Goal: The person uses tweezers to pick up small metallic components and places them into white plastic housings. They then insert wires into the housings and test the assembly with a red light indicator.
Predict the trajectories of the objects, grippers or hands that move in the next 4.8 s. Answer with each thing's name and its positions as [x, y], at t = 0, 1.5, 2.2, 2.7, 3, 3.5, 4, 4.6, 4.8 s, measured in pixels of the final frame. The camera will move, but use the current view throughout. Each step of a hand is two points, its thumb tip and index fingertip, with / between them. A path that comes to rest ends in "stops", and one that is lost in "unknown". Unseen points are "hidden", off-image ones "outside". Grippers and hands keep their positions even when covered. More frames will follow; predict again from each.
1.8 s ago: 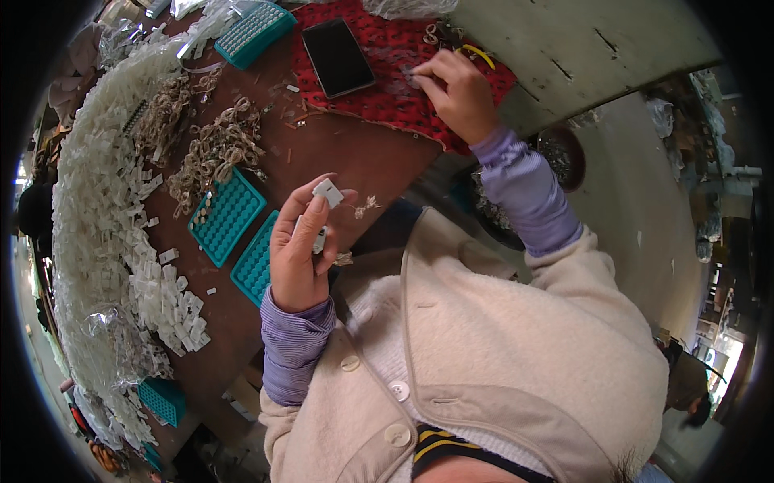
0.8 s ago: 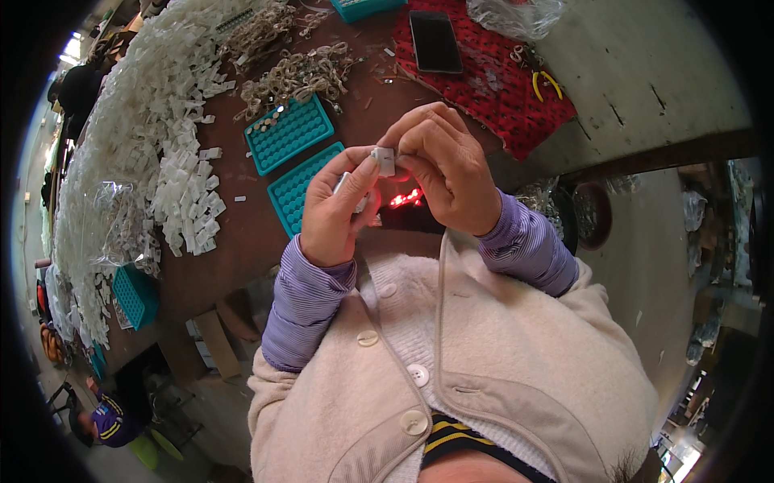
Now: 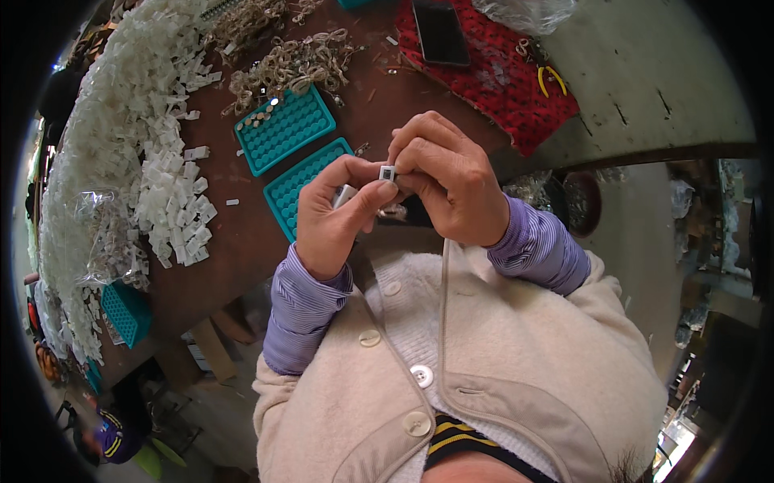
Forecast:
white plastic housing with wire: [388, 174] [286, 217] hidden hidden hidden hidden hidden hidden hidden
white plastic housing with wire: [345, 196] [282, 227] hidden hidden hidden hidden hidden hidden hidden
white plastic housing: hidden hidden hidden hidden [202, 138] [267, 193] [271, 201] [285, 195] [298, 185]
coiled LED wire: hidden [335, 198] [351, 168] [326, 170] [361, 156] [285, 192] [289, 208] [318, 196] [328, 195]
left hand: [380, 181]/[383, 175] [323, 191]/[317, 180] [202, 187]/[184, 173] [157, 184]/[136, 172] [201, 144]/[194, 131] [248, 193]/[258, 178] [290, 219]/[265, 210] [296, 201]/[291, 197] [302, 193]/[300, 192]
right hand: [400, 176]/[407, 171] [348, 192]/[342, 163] [361, 167]/[361, 165] [339, 172]/[339, 166] [369, 164]/[370, 158] [298, 188]/[296, 183] [303, 212]/[306, 210] [334, 195]/[335, 189] [336, 189]/[342, 186]

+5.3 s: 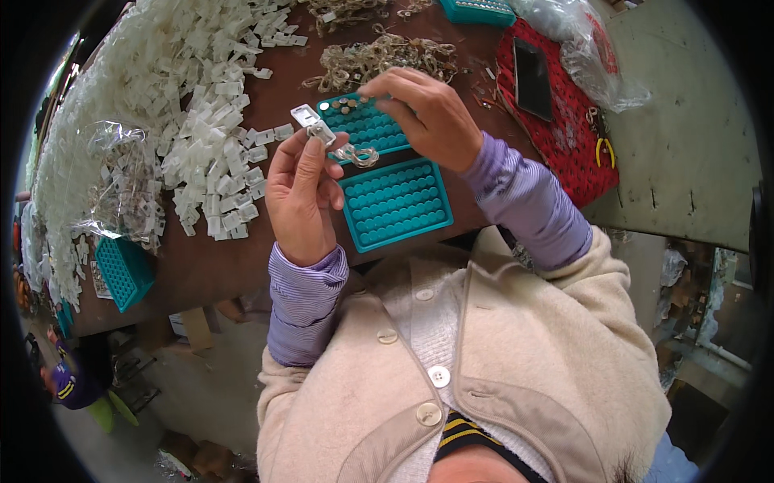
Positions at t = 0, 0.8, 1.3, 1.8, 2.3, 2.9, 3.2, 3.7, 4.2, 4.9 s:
white plastic housing: [313, 126] [318, 129] [325, 116] [293, 121] [353, 124] [359, 134] [325, 135] [394, 149] [396, 152] [439, 185]
coiled LED wire: [357, 155] [358, 162] [365, 156] [325, 157] [374, 163] [387, 175] [354, 167] [404, 196] [410, 197] [441, 218]
left hand: [312, 144]/[319, 131] [307, 144]/[319, 131] [307, 142]/[315, 127] [275, 138]/[296, 127] [344, 152]/[346, 127] [353, 160]/[361, 146] [321, 154]/[329, 145] [401, 177]/[392, 154] [396, 173]/[395, 158] [425, 189]/[429, 172]
right hand: [386, 108]/[373, 93] [380, 96]/[375, 92] [379, 102]/[370, 96] [357, 114]/[365, 110] [379, 146]/[388, 136] [391, 141]/[379, 126] [357, 104]/[355, 99] [402, 163]/[409, 147] [416, 183]/[403, 164] [457, 173]/[471, 170]

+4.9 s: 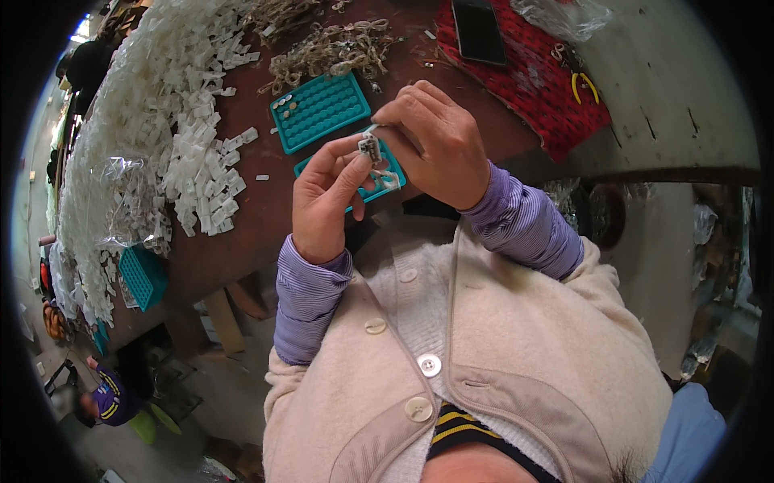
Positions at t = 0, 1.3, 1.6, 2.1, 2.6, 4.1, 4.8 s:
white plastic housing: [370, 146] [448, 127] [459, 136] [434, 137] [304, 133] [351, 170] hidden
coiled LED wire: [385, 179] [467, 152] [465, 156] [440, 177] [330, 173] hidden hidden
coiled LED wire: hidden hidden hidden hidden hidden [389, 162] [369, 164]
left hand: [357, 154]/[368, 138] [437, 128]/[446, 112] [454, 145]/[457, 128] [422, 140]/[436, 139] [289, 132]/[317, 120] [380, 170]/[372, 160] [293, 163]/[299, 140]
right hand: [383, 131]/[389, 123] [496, 101]/[493, 96] [475, 130]/[476, 120] [454, 147]/[464, 141] [375, 97]/[383, 79] [400, 168]/[399, 155] [386, 164]/[380, 160]

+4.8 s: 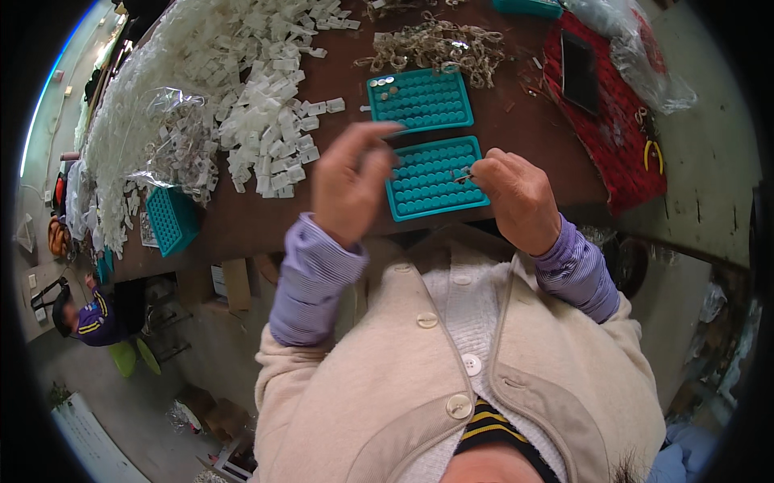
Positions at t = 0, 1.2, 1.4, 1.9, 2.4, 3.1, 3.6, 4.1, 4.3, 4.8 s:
white plastic housing: hidden [368, 188] [369, 189] [395, 195] [357, 176] hidden hidden [365, 159] stops
white plastic housing: hidden [411, 153] [416, 167] [424, 166] [380, 132] [348, 115] [378, 111] [391, 111] [361, 110] [386, 112]
coiled LED wire: [464, 176] [448, 210] [460, 228] [490, 196] [419, 181] [376, 152] [404, 150] [418, 167] [390, 157] [409, 161]
left hand: [385, 150]/[397, 128] [414, 179]/[402, 153] [417, 192]/[409, 168] [433, 180]/[430, 162] [376, 150]/[383, 142] [335, 133]/[347, 118] [367, 131]/[374, 115] [391, 134]/[397, 123] [355, 124]/[371, 117] [395, 135]/[391, 119]
right hand: [479, 181]/[477, 176] [434, 177]/[436, 176] [442, 188]/[446, 188] [472, 184]/[479, 184] [416, 149]/[414, 134] [396, 95]/[390, 87] [399, 122]/[402, 113] [412, 120]/[402, 110] [397, 78]/[390, 72] [403, 116]/[403, 105]

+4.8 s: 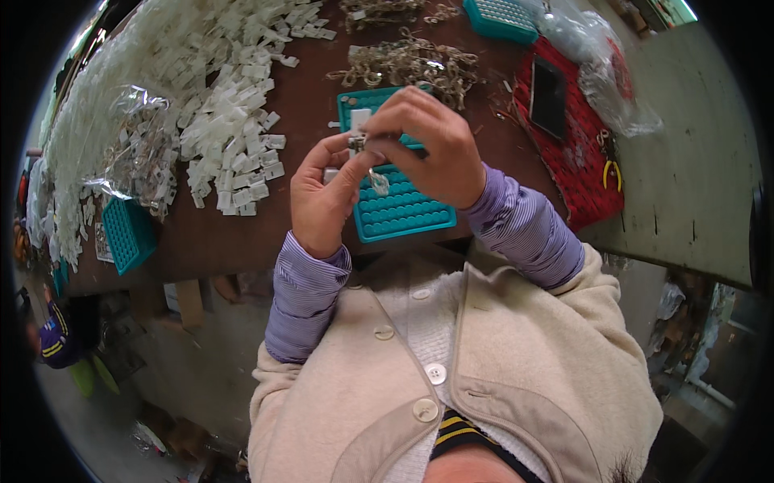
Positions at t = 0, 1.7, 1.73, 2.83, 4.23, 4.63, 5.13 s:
white plastic housing: [359, 130] [469, 150] [469, 151] [454, 159] [383, 188] [368, 192] [349, 196]
coiled LED wire: [379, 182] [485, 175] [485, 175] [462, 206] hidden hidden [328, 263]
coiled LED wire: hidden hidden hidden hidden [431, 178] [423, 184] [342, 169]
left hand: [367, 154]/[362, 138] [461, 143]/[467, 142] [461, 145]/[468, 143] [436, 143]/[448, 159] [419, 185]/[407, 150] [279, 143]/[272, 125] [328, 175]/[335, 157]
right hand: [377, 136]/[379, 125] [562, 144]/[566, 143] [563, 143]/[566, 142] [487, 140]/[489, 135] [441, 181]/[450, 176] [441, 184]/[443, 180] [358, 179]/[360, 175]

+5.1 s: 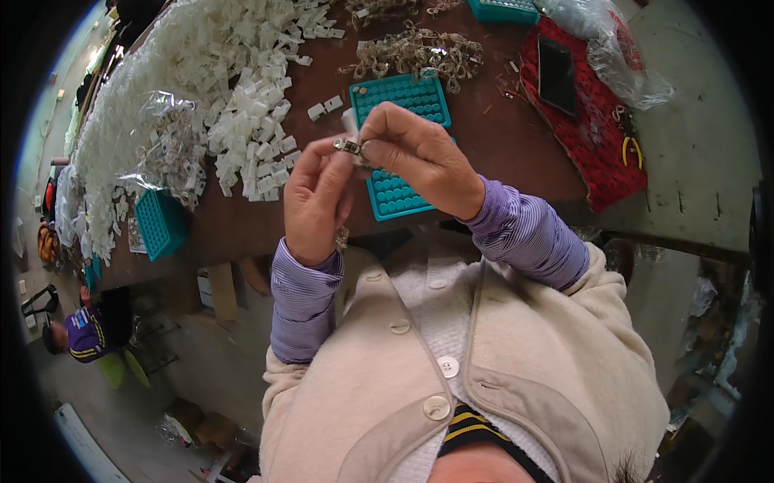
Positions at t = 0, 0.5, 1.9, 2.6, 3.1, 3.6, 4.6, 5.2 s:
teal battery tray: [400, 99] [400, 99] [400, 99] [400, 99] [400, 99] [400, 99] [483, 54] [412, 183]
white plastic housing: [360, 174] [343, 180] hidden [326, 165] [337, 178] [344, 160] [307, 191] [317, 195]
coiled LED wire: [342, 238] hidden [373, 233] [340, 198] [351, 210] [361, 215] [327, 224] [333, 232]
white plastic housing: [352, 126] [366, 156] [378, 143] [325, 116] [341, 116] [357, 120] [300, 137] [315, 139]
coiled LED wire: [350, 147] [383, 170] [394, 162] [366, 142] [371, 146] [388, 170] [345, 170] [354, 185]
left hand: [340, 155]/[347, 140] [376, 178]/[360, 162] [378, 161]/[382, 158] [311, 133]/[328, 120] [336, 137]/[337, 121] [364, 147]/[362, 133] [296, 152]/[304, 140] [308, 158]/[319, 146]
right hand: [365, 155]/[367, 152] [398, 174]/[398, 172] [395, 167]/[401, 159] [371, 92]/[366, 88] [366, 120]/[370, 111] [371, 141]/[360, 128] [475, 81]/[483, 44] [423, 223]/[413, 172]

